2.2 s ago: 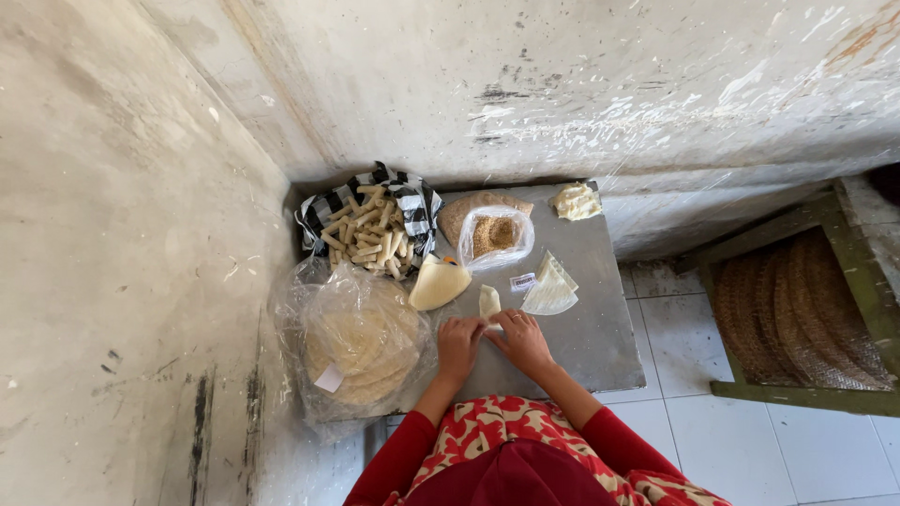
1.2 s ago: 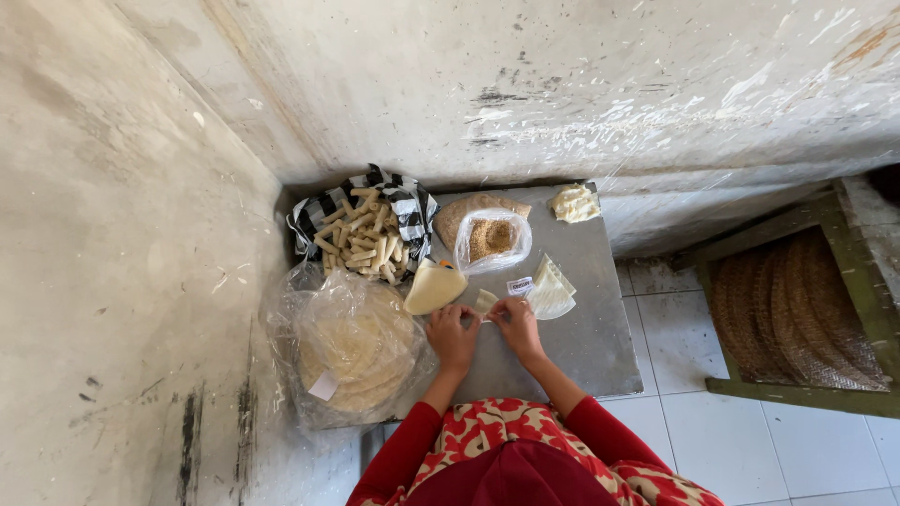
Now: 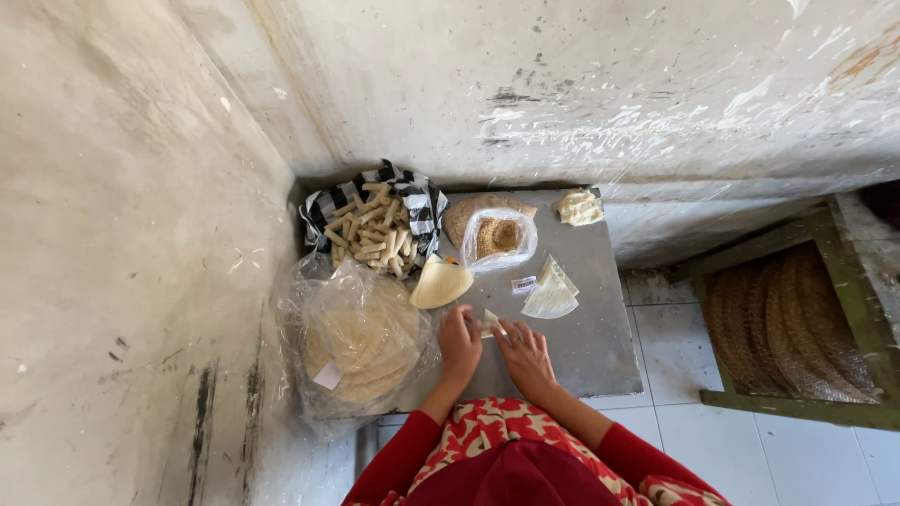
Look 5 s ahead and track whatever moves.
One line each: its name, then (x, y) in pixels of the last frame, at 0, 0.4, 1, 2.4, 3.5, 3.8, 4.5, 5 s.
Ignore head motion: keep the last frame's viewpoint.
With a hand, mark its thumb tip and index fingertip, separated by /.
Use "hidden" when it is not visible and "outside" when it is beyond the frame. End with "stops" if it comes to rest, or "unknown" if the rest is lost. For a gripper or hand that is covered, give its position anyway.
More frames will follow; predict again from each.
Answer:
thin triangular pastry wrapper: (488, 326) (486, 305) (465, 288) hidden hidden hidden hidden hidden
thin triangular pastry wrapper: (548, 299) (548, 299) (548, 299) (548, 299) (494, 305) (494, 305) (488, 305) (487, 316)
small printed paper scoop: (525, 284) (525, 284) (525, 284) (523, 282) (510, 231) (515, 235) (498, 311) (509, 303)
left hand: (480, 322)/(470, 309) (472, 315)/(463, 302) (467, 288)/(458, 279) (482, 311)/(471, 305) (480, 314)/(472, 298) (482, 316)/(472, 297) (475, 324)/(467, 302) (470, 328)/(465, 309)
right hand: (514, 352)/(497, 325) (504, 309)/(491, 276) (520, 312)/(521, 303) (531, 278)/(530, 269) (514, 228)/(512, 224) (518, 230)/(515, 225) (507, 307)/(504, 301) (517, 299)/(511, 287)

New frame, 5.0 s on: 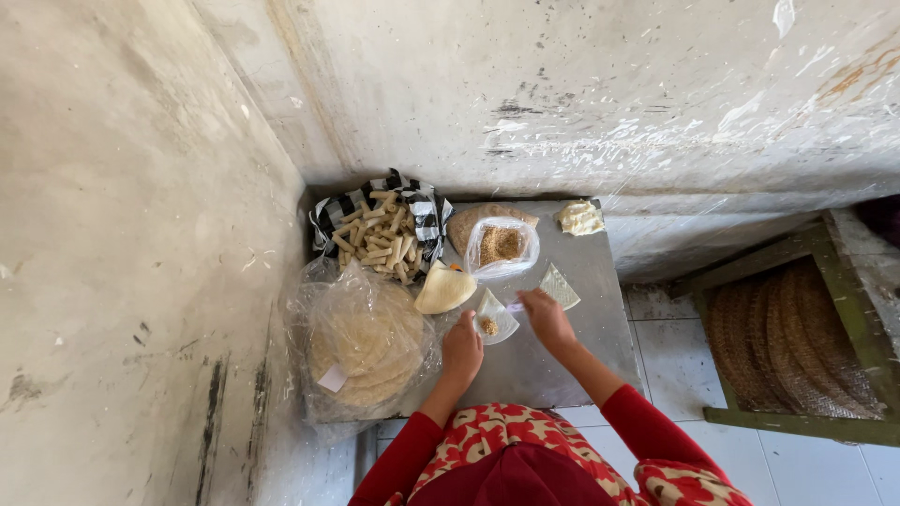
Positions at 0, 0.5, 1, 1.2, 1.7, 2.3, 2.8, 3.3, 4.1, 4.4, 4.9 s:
thin triangular pastry wrapper: (494, 319) (497, 316) (495, 315) (494, 311) (493, 308) (491, 305) (493, 304) (493, 302) (488, 314) (494, 302) (497, 294)
small printed paper scoop: (515, 308) (527, 290) stops
left hand: (476, 332)/(471, 312) (488, 342)/(481, 317) (489, 341)/(486, 333) (486, 323)/(484, 322) (482, 322)/(485, 318) (488, 317)/(482, 314) (487, 313)/(481, 312) (483, 315)/(485, 311) (480, 315)/(470, 302) (482, 316)/(474, 295) (489, 294)/(486, 292)
right hand: (524, 302)/(518, 291) (511, 328)/(520, 320) (504, 330)/(502, 313) (497, 334)/(503, 311) (507, 325)/(501, 317) (503, 318)/(502, 312) (498, 316)/(500, 310) (499, 318)/(496, 310) (507, 327)/(496, 299) (511, 311)/(502, 277) (540, 305)/(540, 292)

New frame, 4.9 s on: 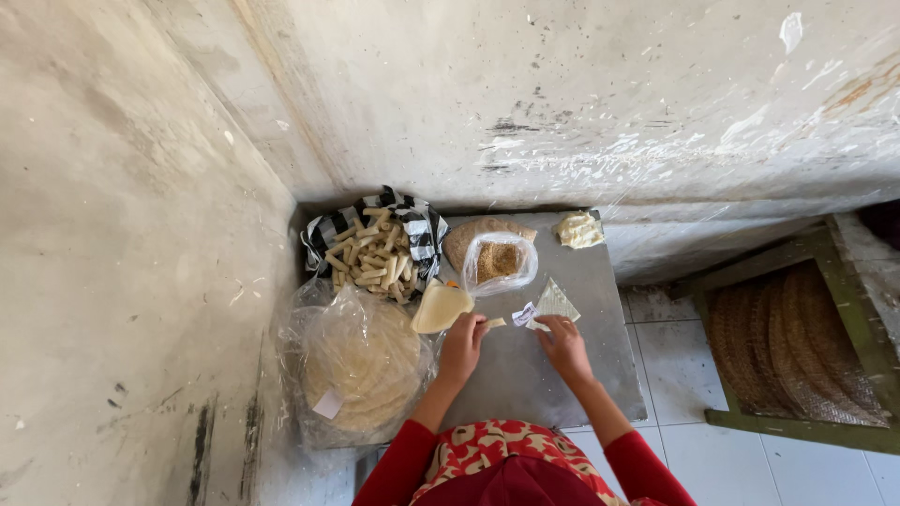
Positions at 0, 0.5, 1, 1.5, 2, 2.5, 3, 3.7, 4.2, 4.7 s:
thin triangular pastry wrapper: (494, 323) (371, 229) hidden hidden hidden hidden hidden hidden hidden hidden
thin triangular pastry wrapper: (557, 302) (572, 298) (488, 334) (496, 342) (494, 353) (499, 347) (500, 344) (487, 349) (486, 352) (493, 356)
small printed paper scoop: (523, 315) (523, 315) (523, 315) (525, 315) (517, 267) (507, 259) (518, 262) (503, 355) (500, 360) (526, 347)
left hand: (486, 323)/(482, 320) (369, 232)/(363, 228) (399, 243)/(391, 232) (491, 336)/(479, 315) (485, 346)/(500, 310) (506, 340)/(504, 304) (496, 344)/(497, 324) (467, 366)/(458, 352) (472, 371)/(464, 359) (479, 383)/(476, 363)
right hand: (539, 333)/(539, 319) (587, 289)/(586, 290) (496, 351)/(491, 340) (531, 310)/(528, 300) (524, 263)/(525, 258) (512, 254)/(510, 249) (523, 256)/(520, 253) (509, 349)/(507, 345) (511, 370)/(503, 360) (520, 368)/(532, 361)

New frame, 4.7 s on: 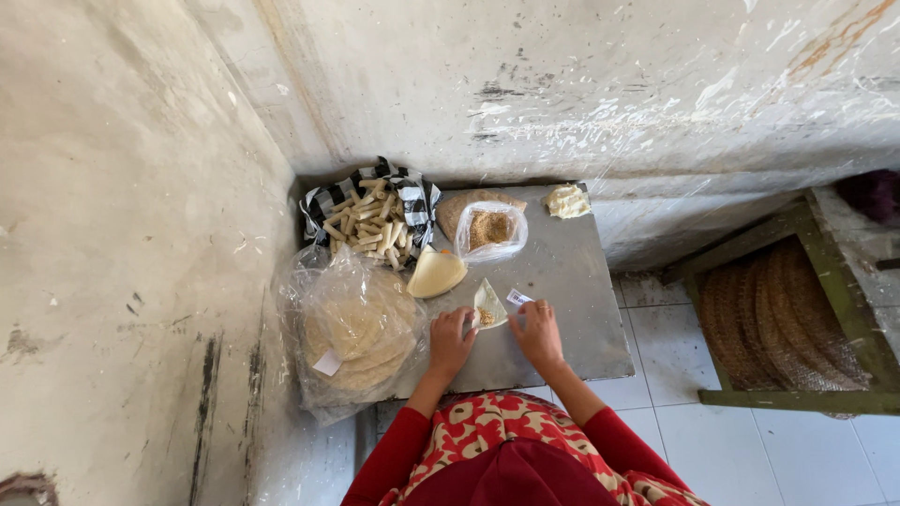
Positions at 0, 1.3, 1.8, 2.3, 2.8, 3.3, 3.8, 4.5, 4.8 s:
thin triangular pastry wrapper: (488, 306) (484, 293) (484, 290) (488, 285) (486, 282) (485, 296) (481, 289) hidden hidden
left hand: (475, 331)/(471, 312) (477, 303)/(472, 302) (478, 300)/(473, 297) (480, 298)/(478, 295) (479, 294)/(478, 289) (482, 301)/(475, 299) (469, 287)/(461, 276) (447, 296)/(438, 285) (416, 278)/(393, 267)
right hand: (514, 317)/(525, 310) (488, 312)/(490, 307) (487, 301)/(495, 295) (491, 303)/(492, 297) (491, 301)/(487, 294) (490, 298)/(491, 296) (499, 301)/(488, 275) (433, 238)/(432, 223) (420, 218)/(428, 217)

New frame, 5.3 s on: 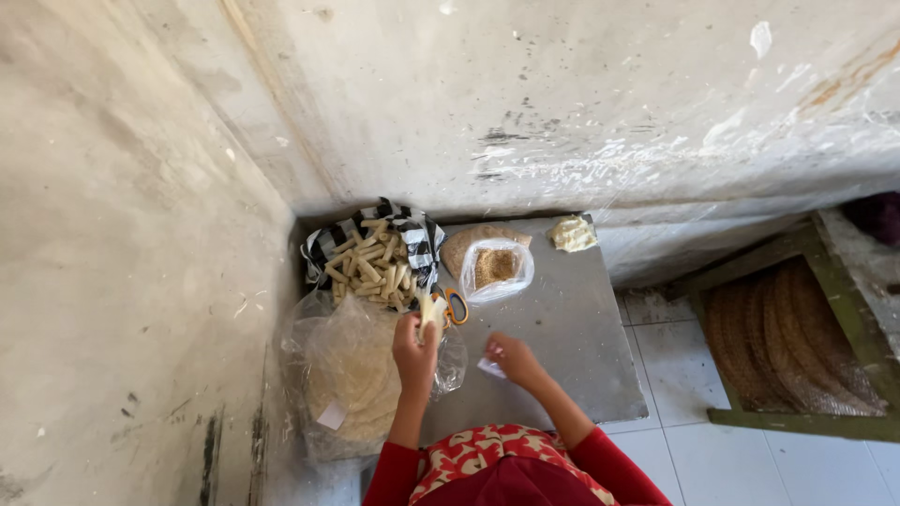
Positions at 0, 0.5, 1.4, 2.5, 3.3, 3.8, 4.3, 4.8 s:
stack of triangular pastry wrappers: (432, 315) (469, 339) (481, 345) (502, 323) (485, 332) (497, 323) (476, 335) (486, 333)
thin triangular pastry wrapper: hidden hidden (547, 317) (577, 293) stops
left hand: (430, 325)/(424, 323) (450, 335)/(463, 323) (472, 341)/(485, 330) (481, 324)/(507, 304) (480, 326)/(488, 314) (484, 321)/(500, 307) (479, 329)/(482, 319) (486, 325)/(494, 315)
right hand: (491, 351)/(492, 346) (492, 334)/(493, 325) (571, 307)/(572, 303) (556, 327)/(559, 324) (586, 313)/(586, 310) (555, 331)/(557, 327) (583, 327)/(585, 324) (593, 326)/(592, 319)

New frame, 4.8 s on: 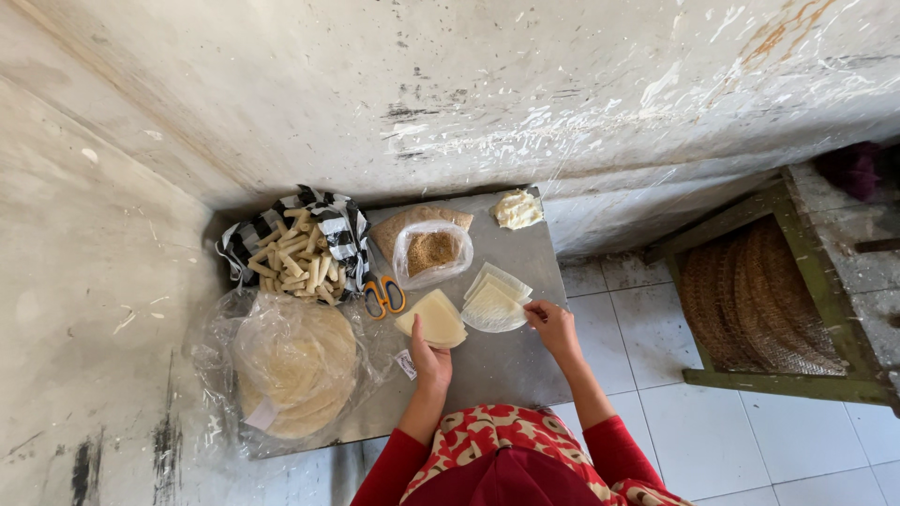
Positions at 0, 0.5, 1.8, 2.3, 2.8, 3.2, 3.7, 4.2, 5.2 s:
stack of triangular pastry wrappers: (433, 320) (451, 311) (412, 318) (427, 322) (440, 318) (424, 317) (427, 319) stops
left hand: (415, 317)/(427, 306) (423, 312)/(446, 299) (395, 321)/(402, 306) (408, 323)/(420, 309) (405, 320)/(427, 302) (403, 321)/(413, 306) (407, 323)/(417, 309) stops
right hand: (528, 311)/(529, 304) (478, 331)/(483, 318) (515, 321)/(515, 319) (516, 316)/(518, 313) (469, 347)/(471, 341) (512, 334)/(513, 332) (525, 331)/(526, 328) (524, 330)/(531, 323) (525, 343)/(526, 340)

